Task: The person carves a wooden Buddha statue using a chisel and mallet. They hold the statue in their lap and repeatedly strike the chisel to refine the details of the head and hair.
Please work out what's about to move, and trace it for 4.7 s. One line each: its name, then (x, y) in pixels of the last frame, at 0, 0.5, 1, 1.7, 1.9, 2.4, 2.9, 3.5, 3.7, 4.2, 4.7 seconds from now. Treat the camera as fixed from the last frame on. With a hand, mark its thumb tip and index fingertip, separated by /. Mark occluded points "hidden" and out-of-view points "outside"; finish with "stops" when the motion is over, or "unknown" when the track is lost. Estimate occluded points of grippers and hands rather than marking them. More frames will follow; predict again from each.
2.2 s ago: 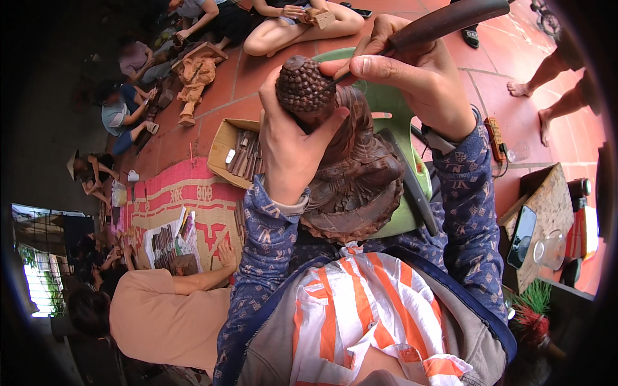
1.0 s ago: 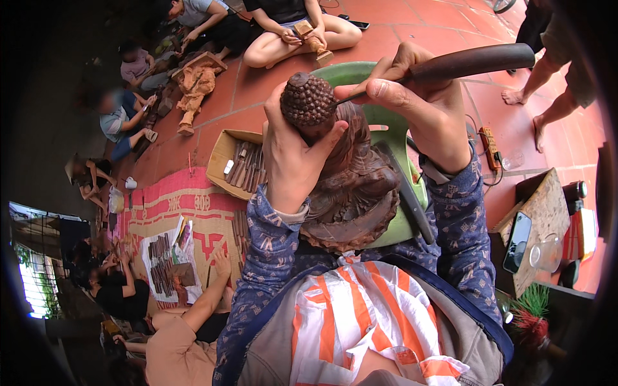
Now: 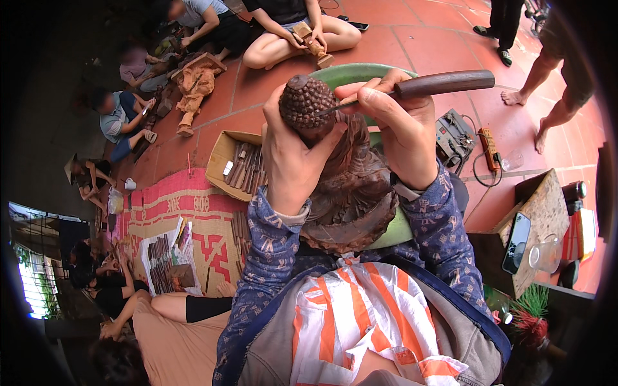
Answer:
dark wooden Buddha statue: (338, 166) (339, 167) (339, 166) (339, 166) (338, 166) (337, 168) (337, 167) (336, 167) (336, 168) (326, 163) (326, 163)
chisel with dark wooden handle: (404, 90) (400, 101) (408, 83) (405, 71) (405, 71) (416, 83) (413, 87) (405, 86) (379, 69) (421, 198) (418, 209)
left hand: (344, 124)/(288, 86) (343, 126)/(286, 87) (345, 125)/(287, 85) (345, 125)/(289, 85) (346, 125)/(289, 86) (347, 128)/(289, 87) (349, 128)/(290, 85) (349, 127)/(291, 85) (348, 128)/(292, 87) (341, 196)/(328, 170) (335, 147)/(301, 115)
right hand: (366, 93)/(371, 99) (359, 103)/(366, 106) (366, 88)/(379, 97) (359, 88)/(381, 86) (354, 91)/(379, 87) (362, 126)/(387, 114) (365, 95)/(390, 100) (351, 107)/(373, 106) (338, 118)/(362, 106) (356, 195)/(388, 193) (398, 248)/(392, 198)

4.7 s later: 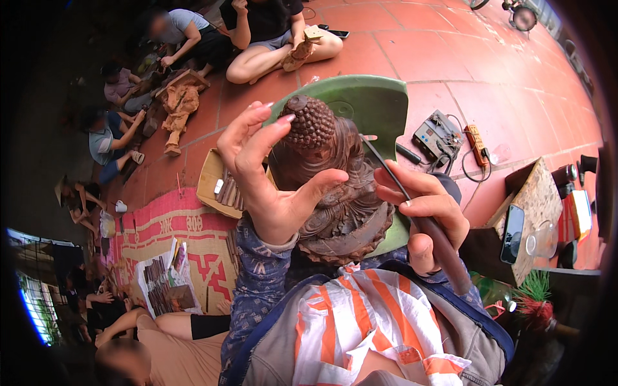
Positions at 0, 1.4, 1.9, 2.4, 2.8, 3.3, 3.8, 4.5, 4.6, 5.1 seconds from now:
chisel with dark wooden handle: (421, 218) (357, 261) (455, 231) (385, 227) (384, 225) (376, 239) (393, 228) (387, 233) (388, 230) (414, 191)
left hand: (336, 165)/(301, 134) (338, 179)/(309, 86) (353, 188)/(308, 86) (346, 187)/(306, 88) (346, 186)/(305, 86) (342, 186)/(304, 87) (351, 179)/(303, 86) (346, 179)/(303, 87) (350, 178)/(305, 88) (355, 163)/(306, 91)
right hand: (406, 257)/(395, 210) (323, 241)/(348, 224) (436, 289)/(414, 225) (366, 245)/(360, 219) (384, 245)/(360, 220) (338, 249)/(349, 224) (363, 249)/(367, 203) (337, 237)/(371, 220) (337, 238)/(374, 216) (375, 223)/(394, 195)

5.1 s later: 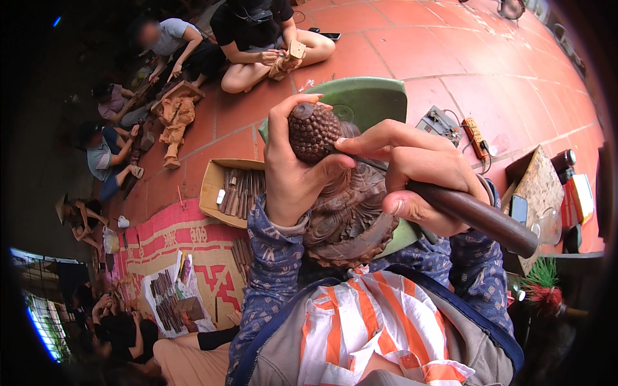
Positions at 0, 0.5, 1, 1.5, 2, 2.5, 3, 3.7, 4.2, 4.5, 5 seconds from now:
chisel with dark wooden handle: (423, 191) (440, 157) (419, 179) (422, 185) (419, 180) (428, 150) (429, 137) (400, 177) (415, 182) (385, 192) (422, 201)
left hand: (363, 166)/(308, 97) (342, 137)/(304, 98) (361, 177)/(300, 96) (364, 177)/(304, 97) (365, 179)/(303, 99) (366, 176)/(304, 99) (368, 175)/(305, 98) (363, 182)/(300, 97) (361, 181)/(298, 97) (364, 182)/(299, 96) (353, 153)/(303, 97)
right hand: (388, 226)/(403, 196) (450, 172)/(420, 171) (410, 185)/(398, 191) (403, 181)/(390, 191) (393, 187)/(393, 187) (397, 182)/(368, 152) (401, 176)/(402, 160) (409, 184)/(380, 189) (389, 200)/(390, 189) (386, 206)/(368, 195) (388, 214)/(402, 193)

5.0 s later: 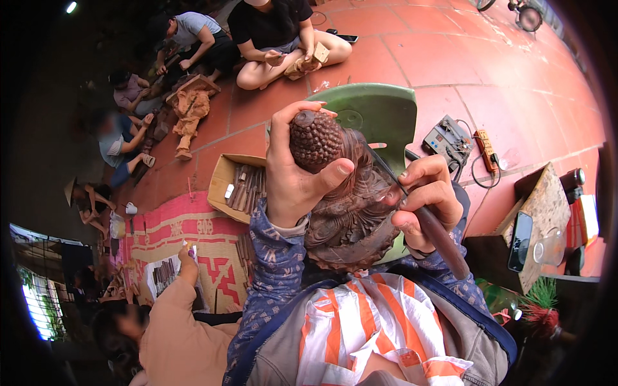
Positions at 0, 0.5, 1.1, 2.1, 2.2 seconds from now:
chisel with dark wooden handle: (421, 214) (418, 215) (402, 217) (417, 184) (417, 185)
left hand: (356, 163)/(311, 104) (344, 193)/(314, 98) (363, 181)/(312, 99) (361, 167)/(312, 101) (361, 168)/(312, 101)
right hand: (386, 225)/(402, 205) (463, 258)/(400, 192) (386, 239)/(382, 219) (403, 215)/(405, 198) (402, 216)/(405, 199)

